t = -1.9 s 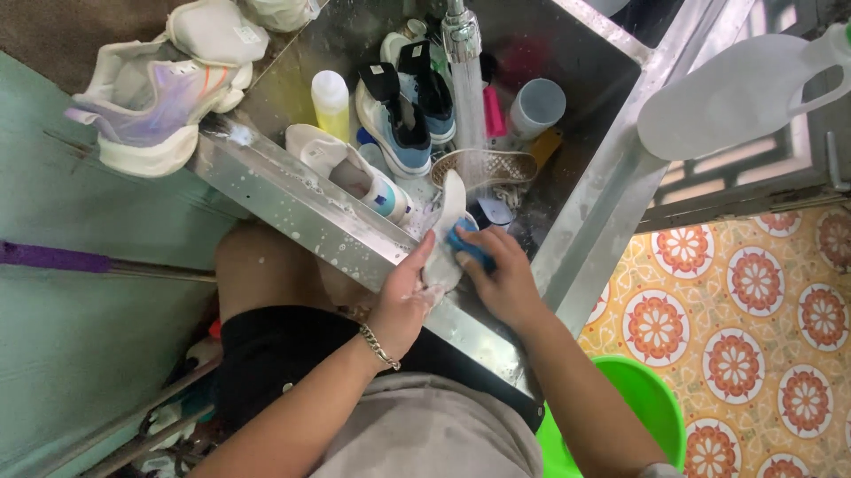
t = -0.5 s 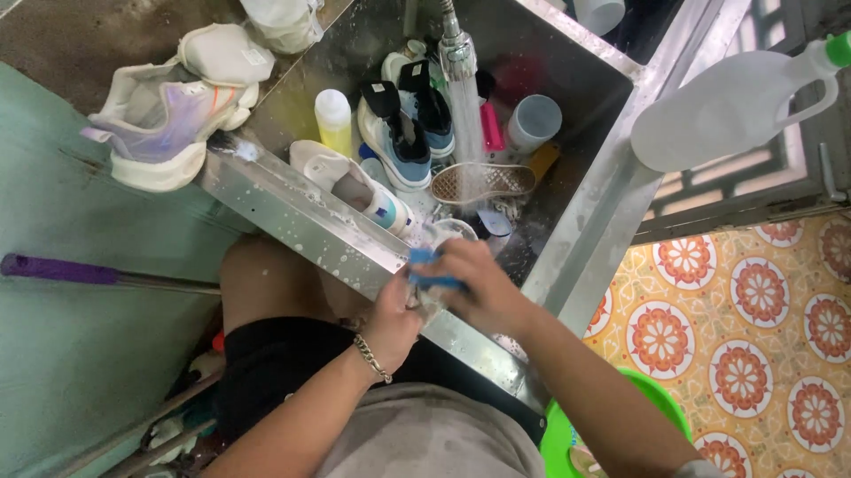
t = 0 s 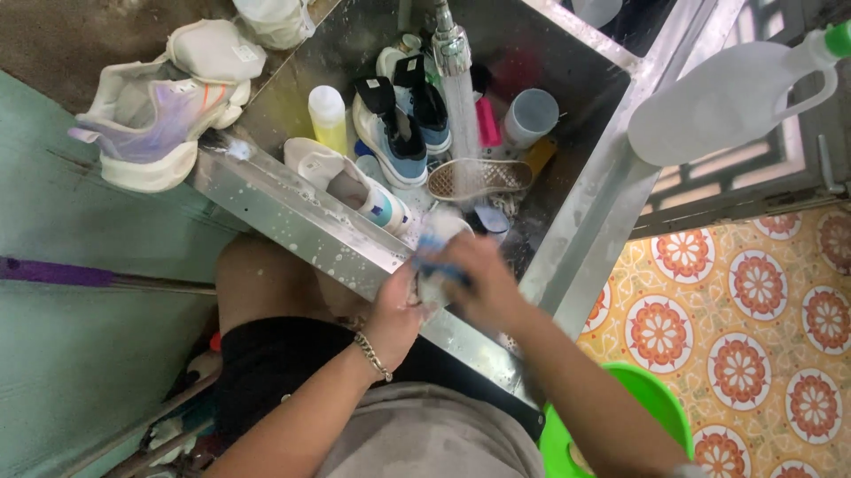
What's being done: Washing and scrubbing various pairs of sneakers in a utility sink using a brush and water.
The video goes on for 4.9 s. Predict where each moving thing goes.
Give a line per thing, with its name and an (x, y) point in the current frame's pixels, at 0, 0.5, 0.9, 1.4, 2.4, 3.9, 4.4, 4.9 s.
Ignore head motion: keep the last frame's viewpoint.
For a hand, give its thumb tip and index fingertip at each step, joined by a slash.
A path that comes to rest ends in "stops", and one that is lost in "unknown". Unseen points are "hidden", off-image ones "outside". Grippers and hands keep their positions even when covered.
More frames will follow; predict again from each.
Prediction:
white shoe insole: (439, 252) (448, 255) (444, 256) (421, 300) (440, 199) (448, 137) (477, 145) (463, 154)
blue scrub brush: (440, 262) (454, 248) (450, 256) (431, 281) (484, 196) (495, 211) stops
left hand: (443, 304)/(434, 243) (437, 307)/(427, 247) (441, 307)/(431, 248) (444, 310)/(429, 253) (414, 245)/(404, 186) (426, 69)/(419, 108) (480, 92)/(489, 75) (468, 116)/(461, 130)
right hand: (433, 282)/(423, 267) (442, 263)/(441, 244) (440, 274)/(433, 251) (420, 303)/(417, 283) (471, 190)/(475, 184) (447, 152)/(448, 142) (457, 156)/(461, 151) (442, 180)/(443, 176)

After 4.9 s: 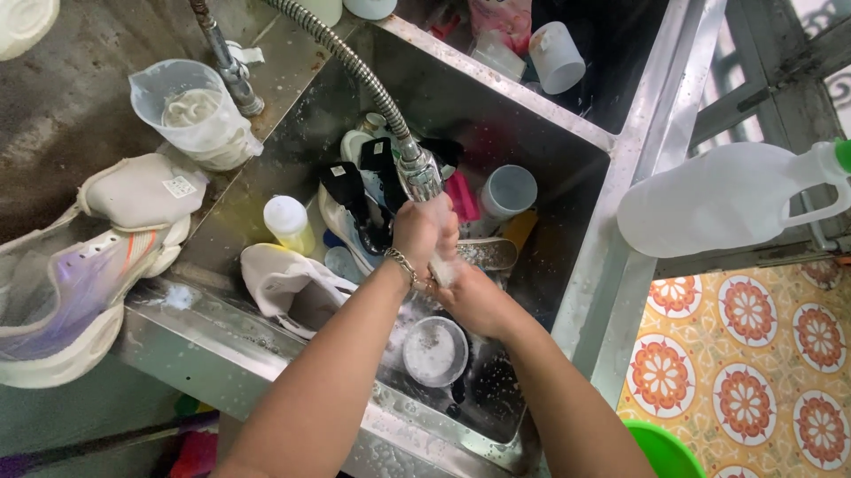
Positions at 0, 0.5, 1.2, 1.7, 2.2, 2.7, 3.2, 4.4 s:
white shoe insole: (443, 252) (447, 227) (432, 232) (550, 235) (527, 214) (448, 275) (449, 245) hidden
white canvas sneaker with brown sole: (481, 255) (481, 255) (481, 255) (468, 264) (429, 252) (415, 247) (444, 242) (432, 243)
left hand: (444, 208)/(438, 225) (452, 195)/(436, 182) (384, 192)/(381, 182) (426, 262)/(426, 218) (407, 215)/(403, 209) (390, 219)/(378, 201) (441, 240)/(410, 213) (414, 186)/(419, 193)
right hand: (423, 287)/(423, 277) (456, 276)/(466, 241) (447, 242)/(451, 234) (503, 226)/(495, 227) (463, 231)/(516, 233) (437, 309)/(440, 295) (445, 259)/(450, 264) (423, 278)/(413, 241)

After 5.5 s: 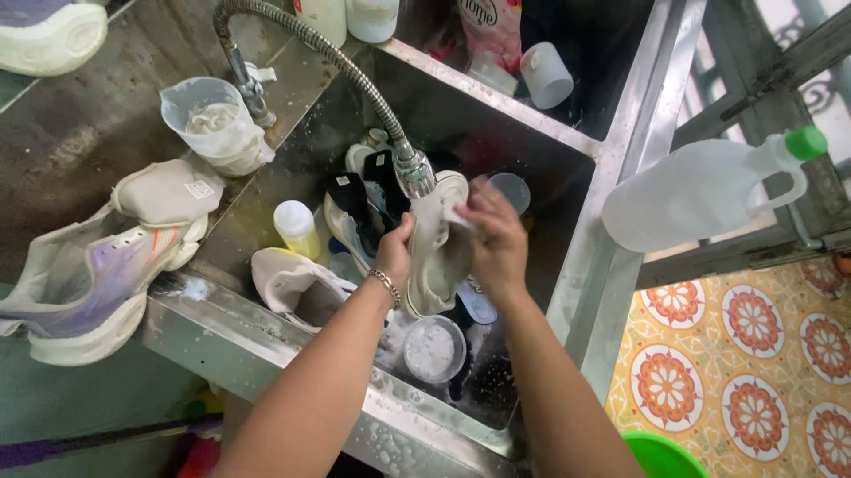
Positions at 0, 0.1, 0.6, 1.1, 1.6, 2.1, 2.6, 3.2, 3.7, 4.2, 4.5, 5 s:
white canvas sneaker with brown sole: (437, 243) (428, 242) (428, 276) (434, 287) (430, 284) (443, 288) (459, 316) (453, 300) (443, 268) (460, 211) (496, 225) (430, 287)
left hand: (414, 213)/(430, 217) (405, 216)/(410, 217) (405, 250)/(423, 258) (412, 276)/(407, 219) (402, 282)/(407, 209) (419, 284)/(425, 228) (452, 263)/(454, 226) (448, 248)/(440, 233) (439, 225)/(424, 206) (442, 213)/(450, 256) (458, 224)/(461, 248) (444, 281)/(422, 282)
right hand: (451, 223)/(456, 209) (434, 245)/(434, 239) (429, 274)/(429, 267) (426, 303)/(439, 273) (419, 294)/(427, 281) (462, 251)/(441, 273) (479, 293)/(449, 296) (478, 263)/(439, 285) (455, 247)/(447, 256) (468, 224)/(490, 229) (484, 241)/(505, 248) (426, 300)/(429, 283)

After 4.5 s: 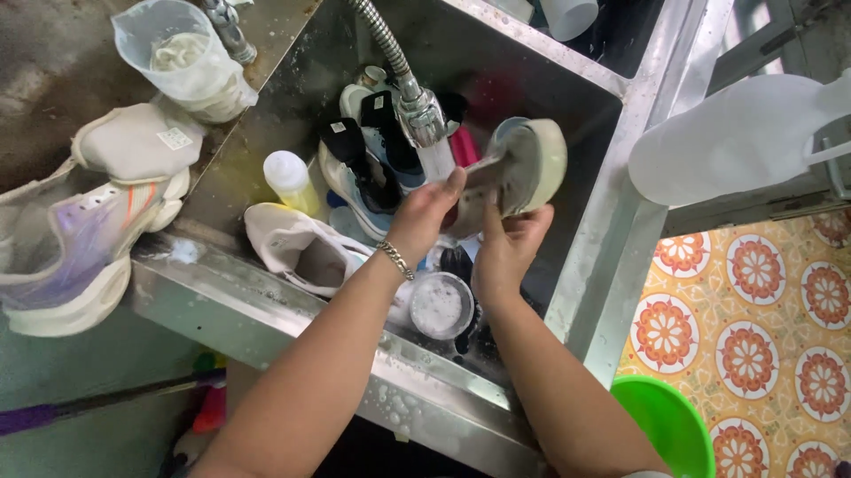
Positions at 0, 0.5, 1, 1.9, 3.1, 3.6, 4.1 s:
blue scrub brush: hidden hidden hidden hidden (444, 289) (434, 310) (437, 305)
white canvas sneaker with brown sole: (505, 177) (436, 248) (435, 280) (410, 343) (407, 330) stops
left hand: (463, 176)/(466, 202) (452, 243)/(426, 243) (436, 282)/(417, 275) (403, 335)/(418, 308) (337, 298)/(410, 273) (327, 285)/(409, 266) (354, 286)/(416, 262)
right hand: (493, 195)/(515, 201) (432, 263)/(434, 242) (409, 256)/(419, 229) (457, 286)/(474, 251) (433, 319)/(440, 292) (422, 335)/(422, 310) (418, 315)/(423, 301)

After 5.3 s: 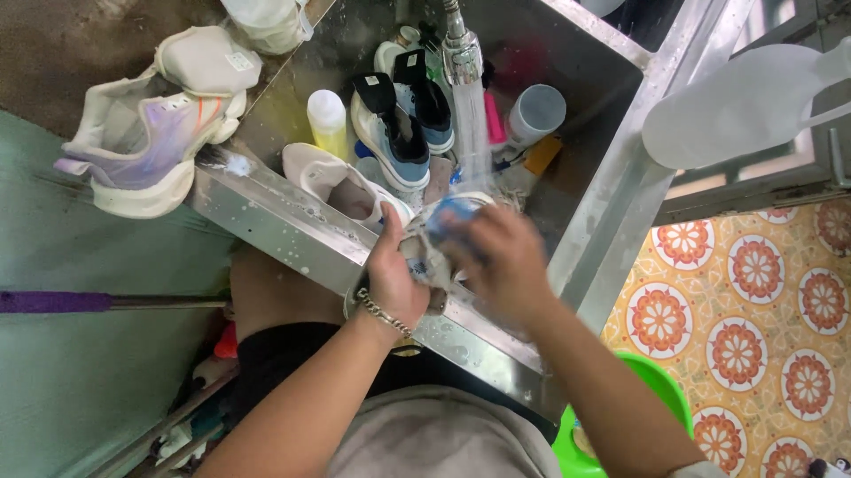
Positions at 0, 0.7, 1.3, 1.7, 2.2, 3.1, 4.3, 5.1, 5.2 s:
blue scrub brush: (455, 226) (480, 212) (461, 245) (514, 228) (508, 221) (487, 221) (477, 295) (482, 290) (531, 258)
white canvas sneaker with brown sole: (429, 247) (436, 246) (436, 246) (441, 250) (441, 249) (438, 253) (444, 286) stops
left hand: (388, 206)/(447, 206) (384, 207)/(443, 206) (384, 201)/(457, 208) (394, 208)/(442, 202) (394, 207)/(437, 197) (382, 211)/(444, 203) (509, 357)/(511, 328) (534, 362)/(521, 329) (545, 356)/(513, 312)
right hand: (440, 245)/(443, 235) (467, 226)/(474, 212) (445, 264)/(446, 242) (504, 237)/(509, 218) (500, 238)/(500, 217) (474, 236)/(479, 218) (464, 324)/(459, 300) (474, 321)/(466, 296) (524, 304)/(510, 266)

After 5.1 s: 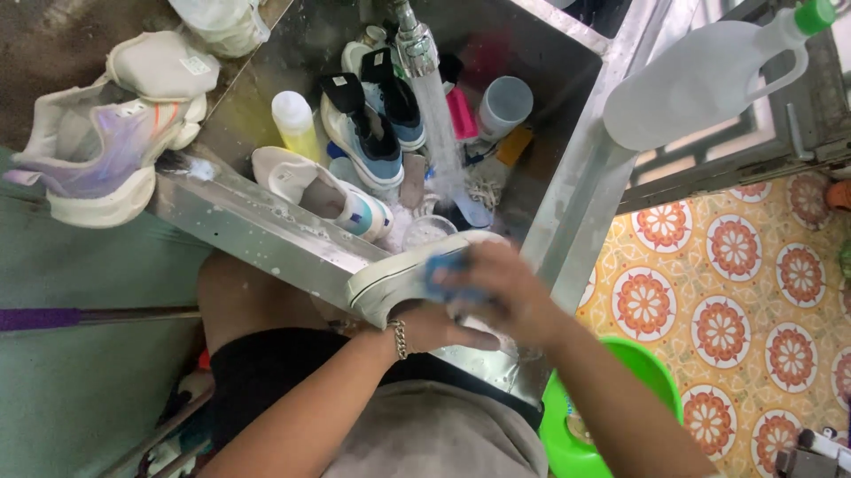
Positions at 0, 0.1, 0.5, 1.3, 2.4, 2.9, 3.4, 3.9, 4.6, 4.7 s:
blue scrub brush: (455, 276) (502, 241) (513, 237) (521, 251) (482, 258) (474, 261) (435, 301) (518, 233) (443, 298) (466, 271)
white canvas sneaker with brown sole: (420, 276) (425, 275) (427, 273) (424, 269) (432, 273) (436, 266) (442, 261) (430, 263) stops
left hand: (510, 344)/(499, 314) (519, 336)/(492, 298) (500, 334)/(465, 305) (473, 316)/(475, 309) (418, 254)/(459, 240) (387, 243)/(442, 234) (345, 249)/(442, 226) (448, 296)/(439, 269) (404, 241)/(452, 245) (404, 240)/(451, 231)
right hand: (448, 307)/(440, 283) (497, 287)/(483, 251) (501, 265)/(500, 236) (507, 265)/(512, 241) (476, 282)/(467, 256) (462, 284)/(461, 257) (429, 325)/(420, 301) (509, 255)/(517, 210) (444, 268)/(451, 279) (475, 237)/(478, 254)

